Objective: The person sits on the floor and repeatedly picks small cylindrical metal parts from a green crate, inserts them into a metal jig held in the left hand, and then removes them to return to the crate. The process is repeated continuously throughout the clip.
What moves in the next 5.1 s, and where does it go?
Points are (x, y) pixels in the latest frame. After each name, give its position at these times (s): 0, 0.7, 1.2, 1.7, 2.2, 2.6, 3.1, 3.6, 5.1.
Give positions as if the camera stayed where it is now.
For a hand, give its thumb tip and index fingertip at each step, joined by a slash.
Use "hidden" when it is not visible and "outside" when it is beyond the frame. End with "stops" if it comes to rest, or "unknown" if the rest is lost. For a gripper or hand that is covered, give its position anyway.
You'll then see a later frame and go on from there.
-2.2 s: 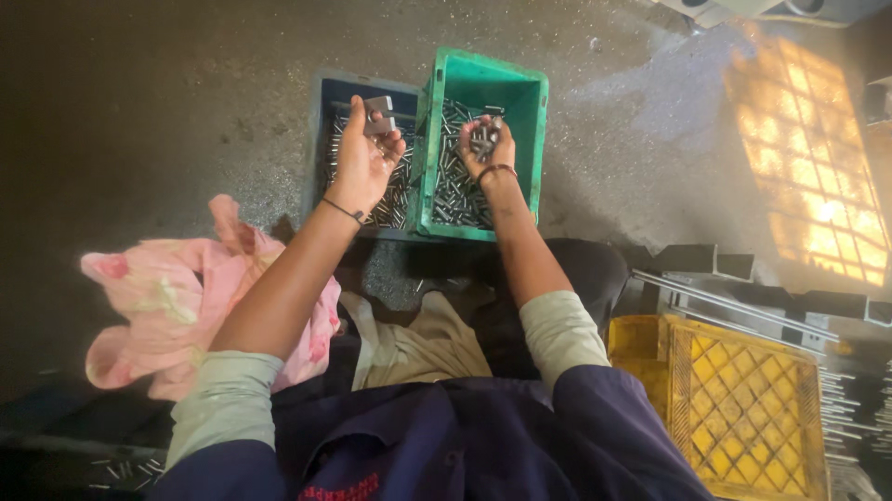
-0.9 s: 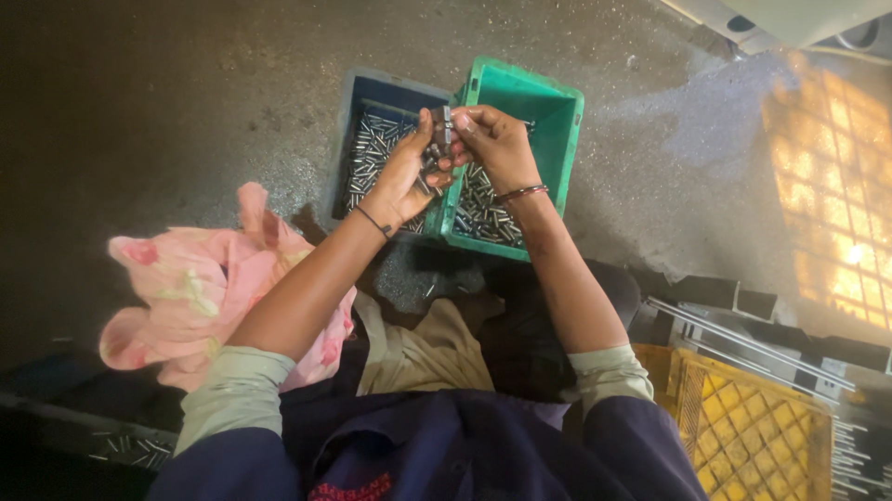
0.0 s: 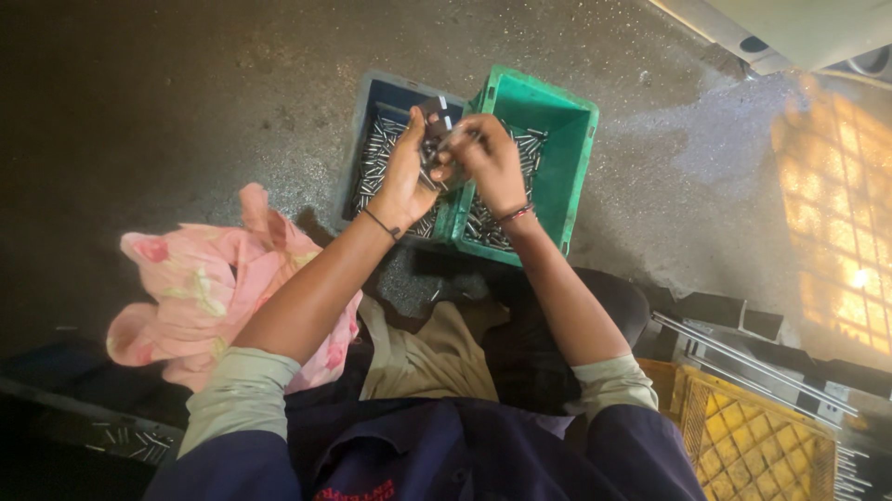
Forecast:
grey metal gauge jig: (436, 114) (451, 127) (400, 110) (432, 129) (432, 130) (430, 131) (411, 124) (424, 136) (398, 128)
handful of small steel pins: (431, 164) (436, 172) (413, 152) (432, 168) (432, 171) (431, 171) (417, 163) (429, 169) (411, 156)
left hand: (412, 107)/(435, 120) (426, 106)/(455, 134) (375, 112)/(405, 129) (412, 109)/(446, 133) (410, 112)/(446, 132) (406, 110)/(439, 137) (385, 110)/(416, 131) (405, 111)/(440, 134) (367, 105)/(397, 129)
right hand: (457, 136)/(459, 127) (477, 118)/(457, 124) (426, 176)/(435, 159) (457, 129)/(452, 122) (453, 132)/(442, 127) (460, 120)/(446, 132) (431, 162)/(423, 160) (442, 137)/(436, 132) (416, 172)/(415, 137)

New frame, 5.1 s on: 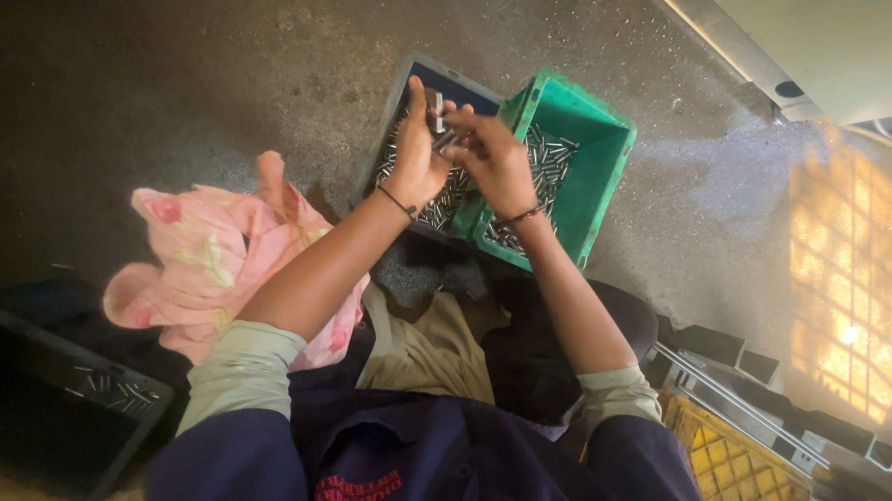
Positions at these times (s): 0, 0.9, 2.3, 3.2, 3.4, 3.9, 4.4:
grey metal gauge jig: (435, 110) (451, 119) (423, 100) (445, 113) (450, 118) (450, 119) (442, 121)
handful of small steel pins: (445, 141) (458, 138) (433, 118) (449, 135) (454, 140) (452, 147) (451, 138)
left hand: (408, 82)/(434, 111) (433, 84)/(458, 116) (394, 69)/(427, 84) (423, 82)/(464, 104) (431, 85)/(470, 109) (431, 85)/(467, 114) (419, 87)/(466, 107)
right hand: (450, 157)/(454, 121) (475, 131)/(469, 119) (483, 123)/(478, 113) (481, 124)/(471, 113) (472, 126)/(469, 115) (470, 125)/(461, 130) (470, 132)/(471, 116)

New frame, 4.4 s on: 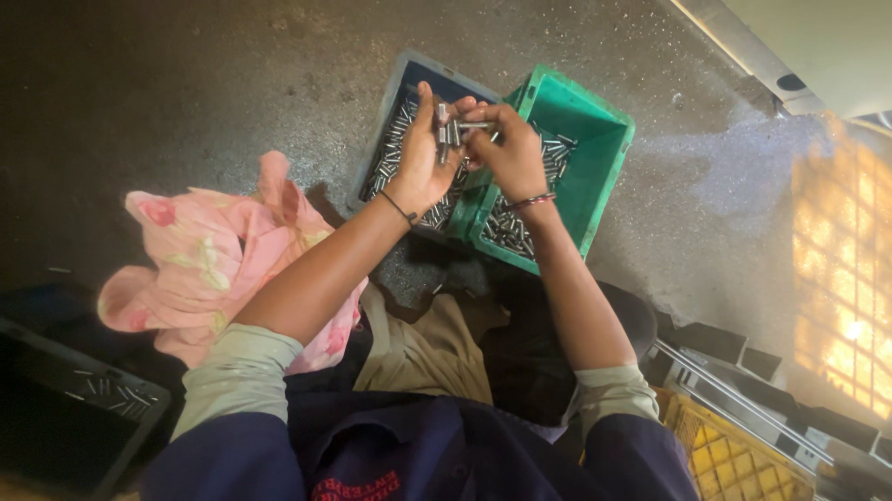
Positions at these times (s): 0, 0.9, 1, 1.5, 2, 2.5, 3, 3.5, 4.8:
left hand: (418, 87)/(466, 106) (438, 89)/(471, 119) (431, 86)/(468, 113) (419, 90)/(469, 109) (431, 88)/(474, 113) (431, 86)/(474, 113) (434, 90)/(476, 115) (443, 92)/(480, 119) (415, 80)/(455, 104)
right hand: (470, 131)/(471, 115) (458, 134)/(459, 123) (453, 135)/(456, 135) (463, 139)/(462, 123) (466, 126)/(461, 117) (460, 139)/(468, 134) (468, 138)/(464, 125) (474, 134)/(467, 129) (495, 115)/(475, 126)

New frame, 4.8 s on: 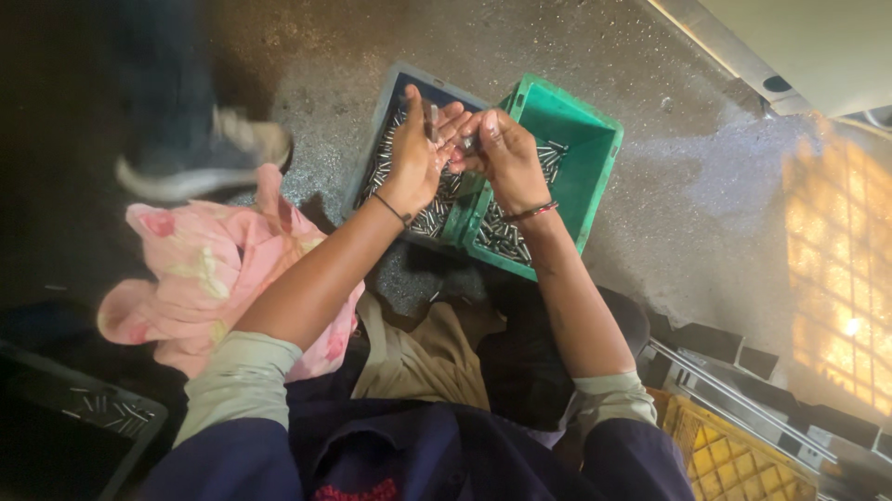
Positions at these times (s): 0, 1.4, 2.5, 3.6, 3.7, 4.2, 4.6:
grey metal gauge jig: (432, 121) (440, 125) (455, 136) (459, 137) stops
handful of small steel pins: hidden hidden hidden (538, 180) (532, 190) (528, 143) (501, 168)
left hand: (408, 90)/(448, 113) (416, 101)/(438, 124) (441, 111)/(461, 138) (443, 112)/(463, 136) (445, 115)/(463, 136) (441, 123)/(461, 135) (447, 108)/(464, 134)
right hand: (486, 121)/(467, 132) (542, 123)/(544, 127) (482, 214)/(500, 185) (556, 157)/(548, 154) (543, 165)/(538, 161) (547, 123)/(535, 121) (508, 136)/(493, 134)

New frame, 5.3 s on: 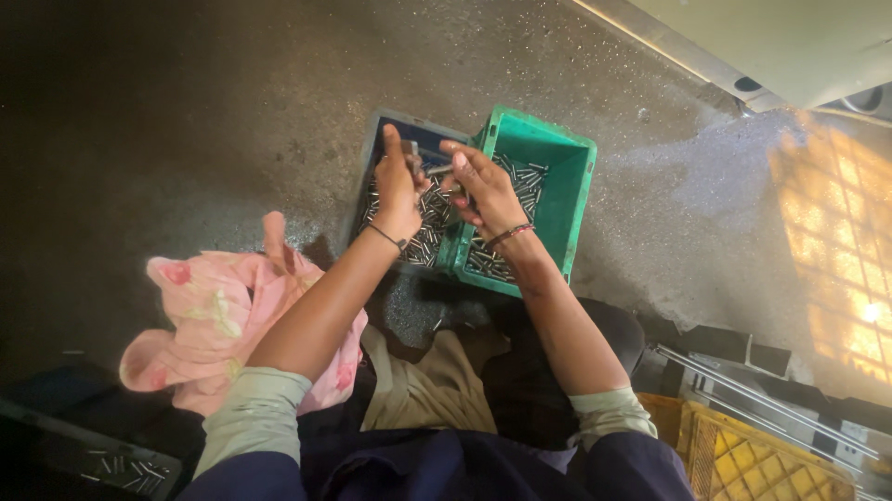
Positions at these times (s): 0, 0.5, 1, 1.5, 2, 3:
grey metal gauge jig: (413, 159) (422, 169) (413, 165) (414, 168) (419, 169) (420, 175)
left hand: (388, 130)/(411, 157) (407, 138)/(427, 170) (388, 135)/(411, 165) (392, 141)/(411, 167) (400, 137)/(425, 167) (405, 146)/(420, 176)
right hand: (460, 163)/(445, 157) (449, 164)/(441, 168) (462, 152)/(445, 159) (458, 161)/(449, 150) (442, 172)/(432, 167) (445, 178)/(438, 170)

